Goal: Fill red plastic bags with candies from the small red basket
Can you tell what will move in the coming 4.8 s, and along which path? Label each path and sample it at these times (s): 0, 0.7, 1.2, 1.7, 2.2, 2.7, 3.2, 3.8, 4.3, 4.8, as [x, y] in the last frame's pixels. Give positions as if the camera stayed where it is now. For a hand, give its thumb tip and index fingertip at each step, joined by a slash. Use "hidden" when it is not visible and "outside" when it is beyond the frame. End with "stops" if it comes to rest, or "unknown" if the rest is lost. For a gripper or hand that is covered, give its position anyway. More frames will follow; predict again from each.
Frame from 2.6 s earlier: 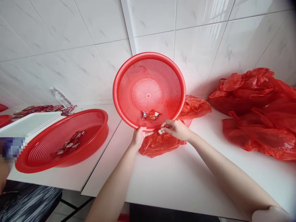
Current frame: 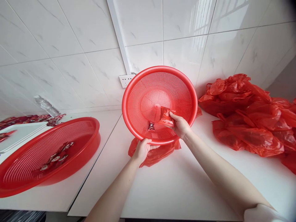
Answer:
red basket with white sticker: [160, 105] [156, 104] [157, 104] [157, 105] [151, 101] [127, 99] [165, 99] [127, 101] [142, 98] [169, 58]
red snack packet: [166, 117] [168, 121] [162, 123] [163, 119] [160, 124] [154, 144] hidden hidden hidden hidden
dark silver-wrapped candy: [151, 126] [151, 126] [151, 126] [151, 126] [151, 126] [151, 126] [153, 126] [154, 144] [159, 151] [159, 151]
bunch of red and white candies: [57, 157] [57, 157] [57, 157] [57, 157] [57, 157] [57, 157] [57, 157] [57, 157] [57, 157] [51, 161]
left hand: [152, 139]/[155, 134] [151, 138]/[154, 132] [151, 138]/[153, 132] [151, 138]/[154, 132] [146, 136]/[150, 132] [135, 132]/[135, 130] [154, 140]/[155, 131] [137, 132]/[137, 131] [143, 134]/[146, 134] [73, 167]/[44, 176]
right hand: [168, 112]/[166, 114] [172, 112]/[173, 118] [164, 115]/[162, 121] [163, 119]/[163, 116] [158, 128]/[156, 122] [159, 145]/[151, 146] [154, 134]/[150, 122] [160, 138]/[150, 136] [161, 125]/[164, 118] [188, 105]/[198, 94]

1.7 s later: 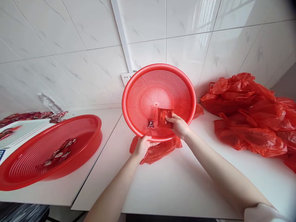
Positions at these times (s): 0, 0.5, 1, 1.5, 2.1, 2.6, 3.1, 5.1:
red basket with white sticker: [159, 103] [153, 99] [128, 97] [167, 98] [129, 99] [144, 96] [172, 55] [61, 138]
small red mesh basket: [50, 150] [50, 150] [50, 150] [50, 150] [50, 150] [50, 150] [48, 153] [132, 112]
red snack packet: [165, 118] [161, 122] [156, 142] hidden hidden hidden hidden hidden
dark silver-wrapped candy: [151, 124] [151, 124] [151, 124] [155, 124] [155, 142] [160, 149] stops
bunch of red and white candies: [60, 153] [60, 153] [60, 153] [60, 153] [60, 153] [60, 153] [54, 157] [131, 114]
left hand: [152, 136]/[155, 130] [148, 134]/[151, 130] [137, 129]/[136, 128] [156, 138]/[157, 129] [138, 130]/[139, 129] [145, 132]/[147, 132] [76, 163]/[48, 171] unknown
right hand: [164, 117]/[165, 114] [160, 126]/[158, 121] [160, 143]/[152, 144] [155, 132]/[152, 120] [161, 136]/[151, 134] [163, 123]/[166, 116] [190, 103]/[201, 93] [93, 158]/[90, 148]

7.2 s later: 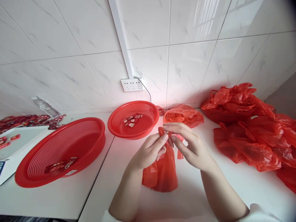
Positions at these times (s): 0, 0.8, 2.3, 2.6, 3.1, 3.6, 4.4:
red plastic bag: [161, 166] [158, 142] [166, 145] [165, 141] [232, 120] outside [262, 100]
left hand: [168, 135]/[171, 147] [166, 143]/[159, 155] [149, 134]/[143, 146] [156, 137]/[147, 145] [155, 137]/[152, 143] [146, 135]/[144, 138] [150, 137]/[147, 141]
right hand: [175, 139]/[164, 130] [170, 129]/[167, 132] [197, 117]/[203, 130] [171, 137]/[172, 127] unknown

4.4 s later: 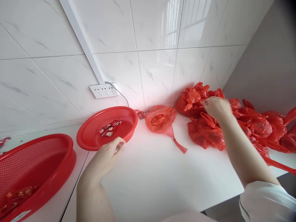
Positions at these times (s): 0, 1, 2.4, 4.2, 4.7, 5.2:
red plastic bag: hidden [160, 119] [135, 133] [149, 164] [131, 165] [136, 161]
bundle of empty red plastic bags: [161, 119] [164, 118] [168, 129] stops
left hand: [126, 145]/[124, 151] [137, 150]/[137, 155] [116, 125]/[120, 125] [180, 190]/[181, 190] [107, 168]/[107, 160] [135, 171]/[134, 165]
right hand: [204, 105]/[205, 107] [160, 122]/[158, 124] [152, 123]/[155, 129] unknown

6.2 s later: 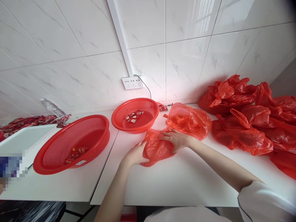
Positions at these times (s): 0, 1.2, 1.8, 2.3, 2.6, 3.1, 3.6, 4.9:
small red mesh basket: [135, 115] [135, 115] [135, 115] [135, 115] [134, 115] [133, 114] [136, 104] [139, 105]
red plastic bag: [157, 147] [159, 146] [155, 145] [155, 146] [152, 145] [152, 146] [149, 145] [149, 145]
bunch of red and white candies: [134, 117] [134, 117] [134, 117] [134, 117] [134, 117] [131, 112] [143, 123] [142, 126]
left hand: [150, 159]/[149, 142] [161, 151]/[162, 141] [157, 151]/[151, 137] [138, 131]/[150, 135] [132, 126]/[139, 128] [134, 133]/[136, 131] [139, 133]/[141, 128] [141, 133]/[142, 128]
right hand: [169, 149]/[159, 138] [165, 141]/[167, 133] [163, 144]/[164, 136] [159, 152]/[157, 150] [158, 158]/[157, 156] [159, 152]/[157, 151] [146, 133]/[143, 128] [152, 134]/[145, 132]

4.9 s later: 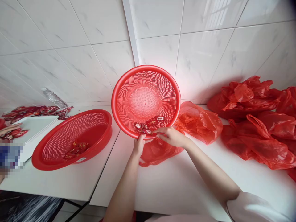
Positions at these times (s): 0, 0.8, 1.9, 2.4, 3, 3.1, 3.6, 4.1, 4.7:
small red mesh basket: [146, 102] [147, 102] [158, 100] [159, 103] [138, 101] [135, 101] [135, 100] [150, 100] [134, 103]
bunch of red and white candies: [148, 126] [154, 130] [157, 147] stops
red candy packet with white label: [158, 120] [158, 120] [160, 126] [161, 126] [160, 136] [160, 137] [162, 143] stops
small red-wrapped candy: hidden hidden hidden [151, 121] [151, 121] [151, 121] [151, 121] [157, 122] [157, 134]
left hand: [146, 133]/[147, 128] [146, 134]/[148, 131] [153, 137]/[155, 129] [152, 136]/[154, 131] [142, 132]/[145, 129] [140, 132]/[142, 129] [141, 132]/[142, 129] [146, 134]/[148, 129] [136, 133]/[135, 132]
right hand: [158, 136]/[151, 133] [161, 136]/[154, 135] [159, 130]/[160, 119] [160, 128]/[157, 125] [156, 141]/[154, 138] [157, 142]/[154, 137] [158, 130]/[159, 134] [157, 131]/[155, 123] [158, 136]/[154, 134]

